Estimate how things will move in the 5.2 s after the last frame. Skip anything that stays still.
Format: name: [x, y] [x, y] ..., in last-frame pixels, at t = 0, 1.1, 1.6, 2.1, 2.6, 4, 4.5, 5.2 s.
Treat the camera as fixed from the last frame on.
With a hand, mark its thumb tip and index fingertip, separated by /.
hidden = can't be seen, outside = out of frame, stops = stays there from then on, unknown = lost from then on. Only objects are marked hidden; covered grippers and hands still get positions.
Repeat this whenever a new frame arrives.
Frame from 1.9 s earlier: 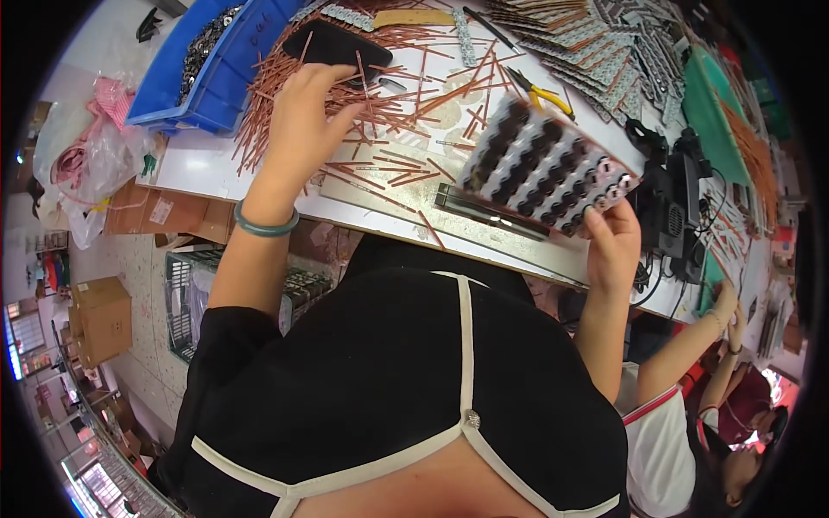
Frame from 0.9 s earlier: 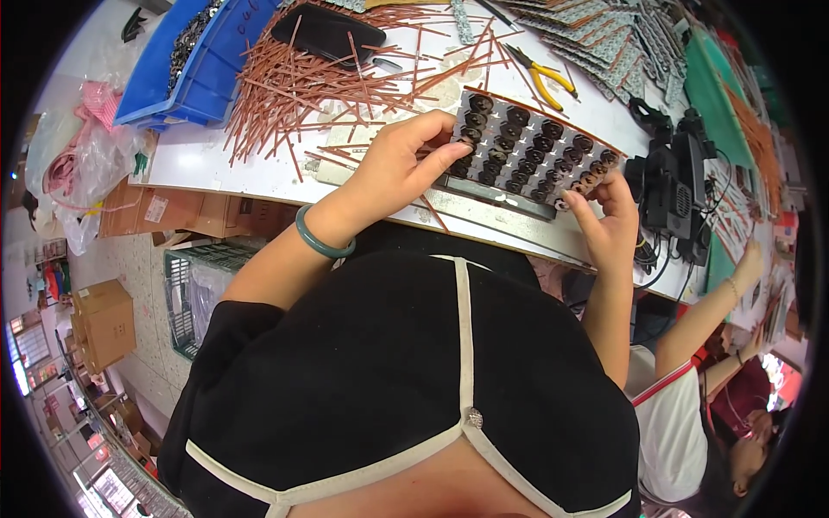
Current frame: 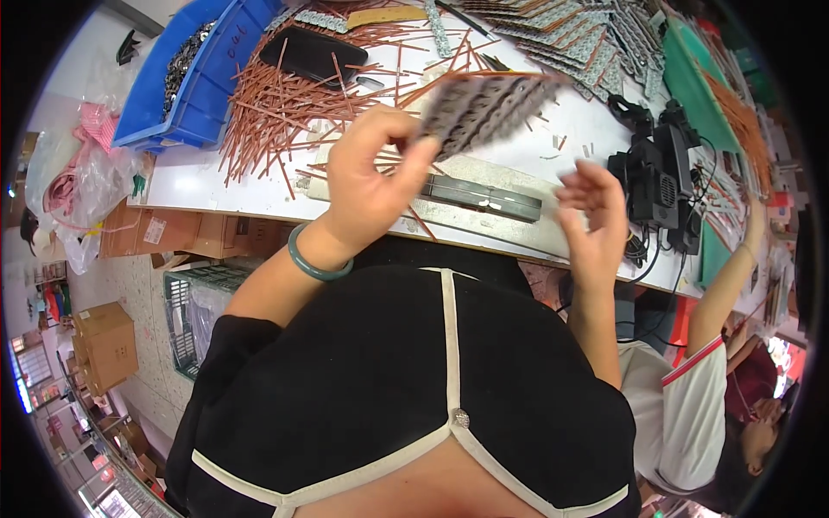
circuit board panel with round metal contacts: [490, 110] [508, 143] [480, 100] [504, 67] [505, 167] [402, 36] [520, 130] [510, 134]
left hand: [445, 158]/[437, 142] [451, 151]/[432, 158] [409, 117]/[435, 116] [467, 166]/[471, 145] [450, 174]/[430, 172] [371, 74]/[380, 64] [433, 130]/[433, 99] [439, 89]/[464, 93]
right hand: [545, 210]/[573, 161] [540, 176]/[539, 160] [492, 140]/[484, 123] [485, 146]/[491, 110] [550, 199]/[556, 179] [495, 120]/[509, 80] [536, 167]/[543, 127] [553, 161]/[549, 131]

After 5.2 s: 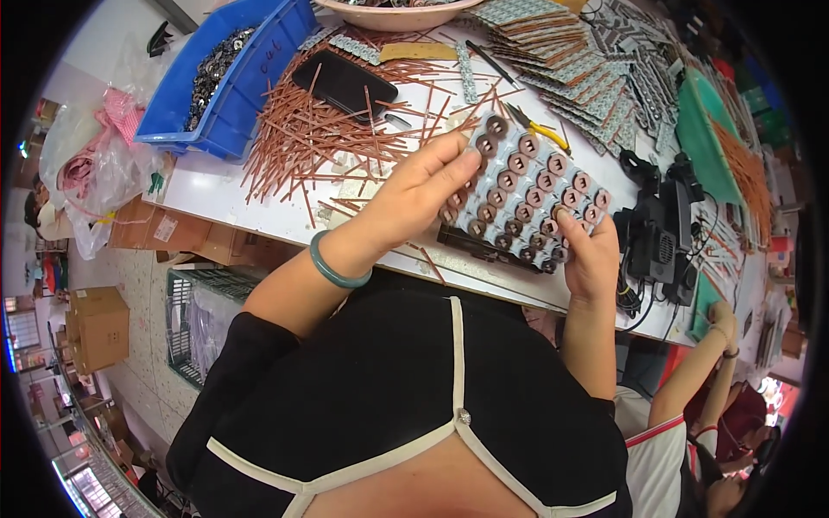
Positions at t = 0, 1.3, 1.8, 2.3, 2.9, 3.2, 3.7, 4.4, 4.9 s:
circuit board panel with round metal contacts: [528, 194] [503, 204] [471, 172] [523, 168] [516, 164] [510, 166] [528, 177] [509, 181] [514, 179]
left hand: [470, 148]/[492, 152] [497, 188]/[507, 181] [476, 164]/[480, 141] [522, 178]/[524, 152] [521, 167]/[520, 147] [524, 147]/[510, 131] [507, 194]/[535, 160] [477, 189]/[493, 153] [485, 187]/[502, 156]
right hand: [564, 221]/[564, 189] [539, 198]/[521, 184] [520, 204]/[512, 183] [519, 199]/[525, 177] [531, 195]/[546, 159] [527, 193]/[537, 181] [523, 192]/[545, 156] [527, 209]/[539, 172] [530, 206]/[543, 176]

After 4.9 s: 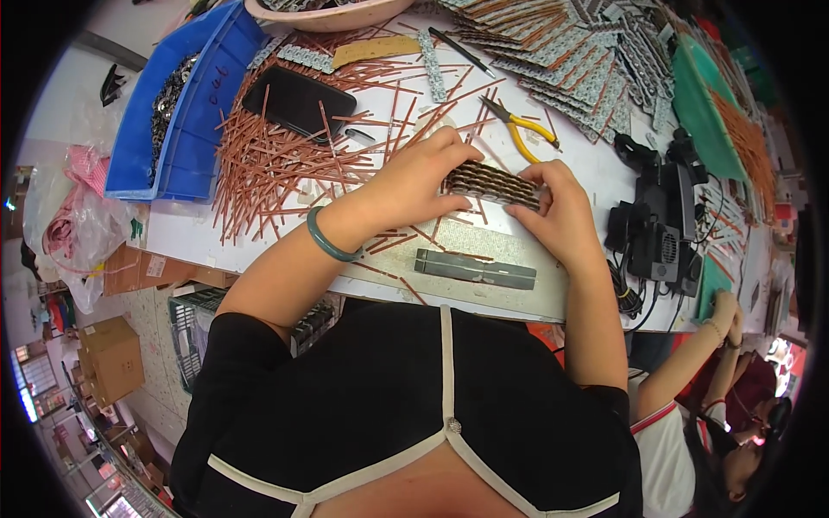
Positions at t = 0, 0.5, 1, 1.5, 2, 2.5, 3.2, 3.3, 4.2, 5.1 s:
circuit board panel with round metal contacts: [494, 185] [494, 182] [509, 188] [510, 255] [502, 254] [532, 170] hidden hidden hidden hidden
circuit board panel with round metal contacts: outside outside outside outside outside outside outside outside [521, 206] [513, 223]
left hand: [462, 199]/[477, 163] [461, 190]/[480, 155] [460, 189]/[491, 152] [511, 247]/[512, 260] [490, 221]/[516, 262] [476, 153]/[484, 153] [480, 196]/[484, 168] [479, 197]/[480, 172] [432, 158]/[470, 154] [418, 157]/[453, 157]
right hand: [515, 212]/[526, 177] [519, 206]/[525, 181] [526, 212]/[541, 177] [563, 207]/[537, 165] [581, 166]/[512, 200] [576, 151]/[574, 138] outside outside [597, 233]/[579, 190] [601, 235]/[570, 200]

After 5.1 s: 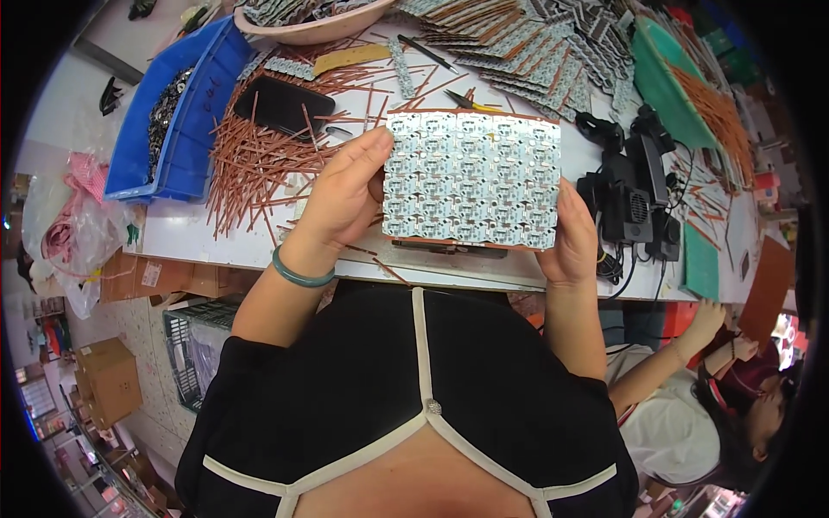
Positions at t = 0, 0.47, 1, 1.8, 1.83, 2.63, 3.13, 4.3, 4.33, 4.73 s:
circuit board panel with round metal contacts: [471, 180] [470, 181] [493, 184] [468, 206] [467, 206] [472, 200] [475, 133] [467, 188] [467, 187] [465, 154]
left hand: [386, 136]/[418, 135] [384, 136]/[414, 136] [412, 207]/[448, 197] [399, 227]/[397, 213] [399, 227]/[397, 213] [417, 218]/[398, 222] [414, 187]/[409, 165] [412, 201]/[401, 207] [411, 199]/[401, 206] [398, 168]/[406, 174]
right hand: [563, 193]/[531, 168] [560, 190]/[525, 166] [590, 192]/[549, 176] [507, 236]/[515, 215] [506, 237]/[514, 217] [508, 233]/[512, 215] [597, 213]/[590, 144] [500, 225]/[503, 212] [500, 223]/[501, 210] [489, 211]/[488, 186]

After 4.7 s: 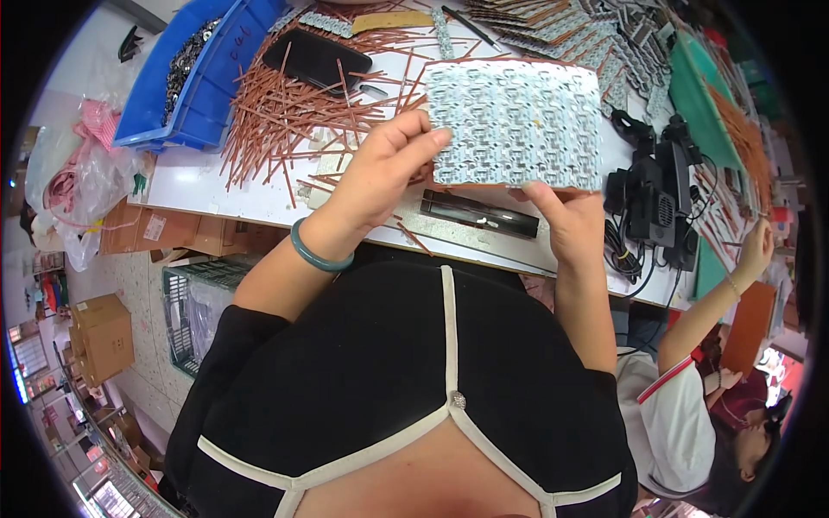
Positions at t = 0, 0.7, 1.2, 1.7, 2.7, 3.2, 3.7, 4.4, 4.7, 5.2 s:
circuit board panel with round metal contacts: [514, 126] [535, 110] [509, 169] [511, 187] [501, 118] [404, 82] [356, 86] [471, 142] [461, 129] [561, 99]
left hand: [443, 129]/[449, 137] [480, 164]/[491, 155] [464, 177]/[458, 162] [464, 193]/[461, 172] [444, 111]/[458, 106] [347, 91]/[362, 83] [317, 101]/[331, 85] [394, 132]/[438, 114] [402, 114]/[436, 105] [495, 148]/[492, 98]
right hand: [527, 188]/[527, 163] [526, 165]/[530, 125] [561, 197]/[568, 160] [548, 220]/[560, 203] [539, 198]/[534, 179] [541, 236]/[549, 218] [563, 229]/[571, 220] [541, 183]/[527, 154] [537, 176]/[543, 137] [572, 133]/[570, 111]

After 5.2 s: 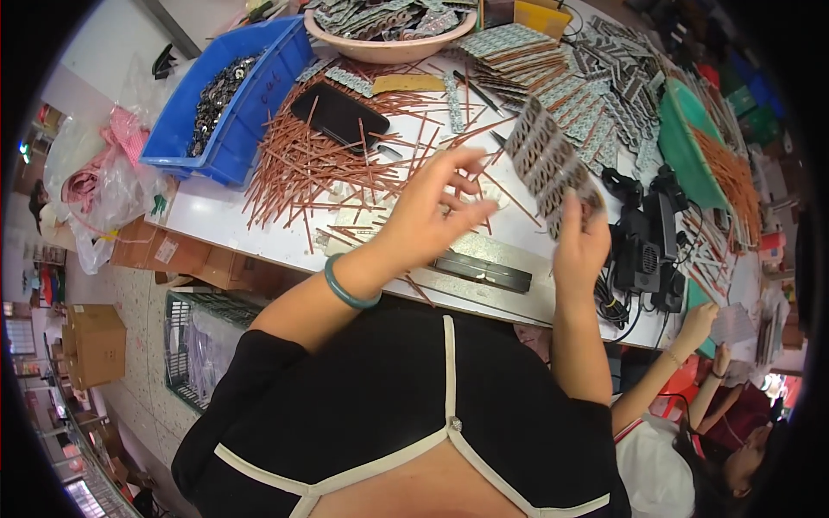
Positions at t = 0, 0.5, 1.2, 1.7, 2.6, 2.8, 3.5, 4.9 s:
circuit board panel with round metal contacts: [551, 168] [451, 156] [441, 143] stops
white circuit board panel with brown edges: [503, 41] [503, 41] [482, 43] [475, 58] [472, 67] stops
left hand: [493, 213]/[492, 168] [429, 155]/[424, 125] [444, 154]/[446, 144] [444, 157]/[445, 150] [462, 192]/[476, 182] [437, 191]/[468, 201] [422, 184]/[466, 193] [465, 234]/[464, 222]
right hand: [561, 196]/[560, 176] [478, 70]/[493, 47] [503, 62]/[505, 53] [470, 79]/[455, 68] [574, 235]/[564, 201] [571, 239]/[564, 208] [611, 226]/[556, 201] [537, 256]/[539, 242]

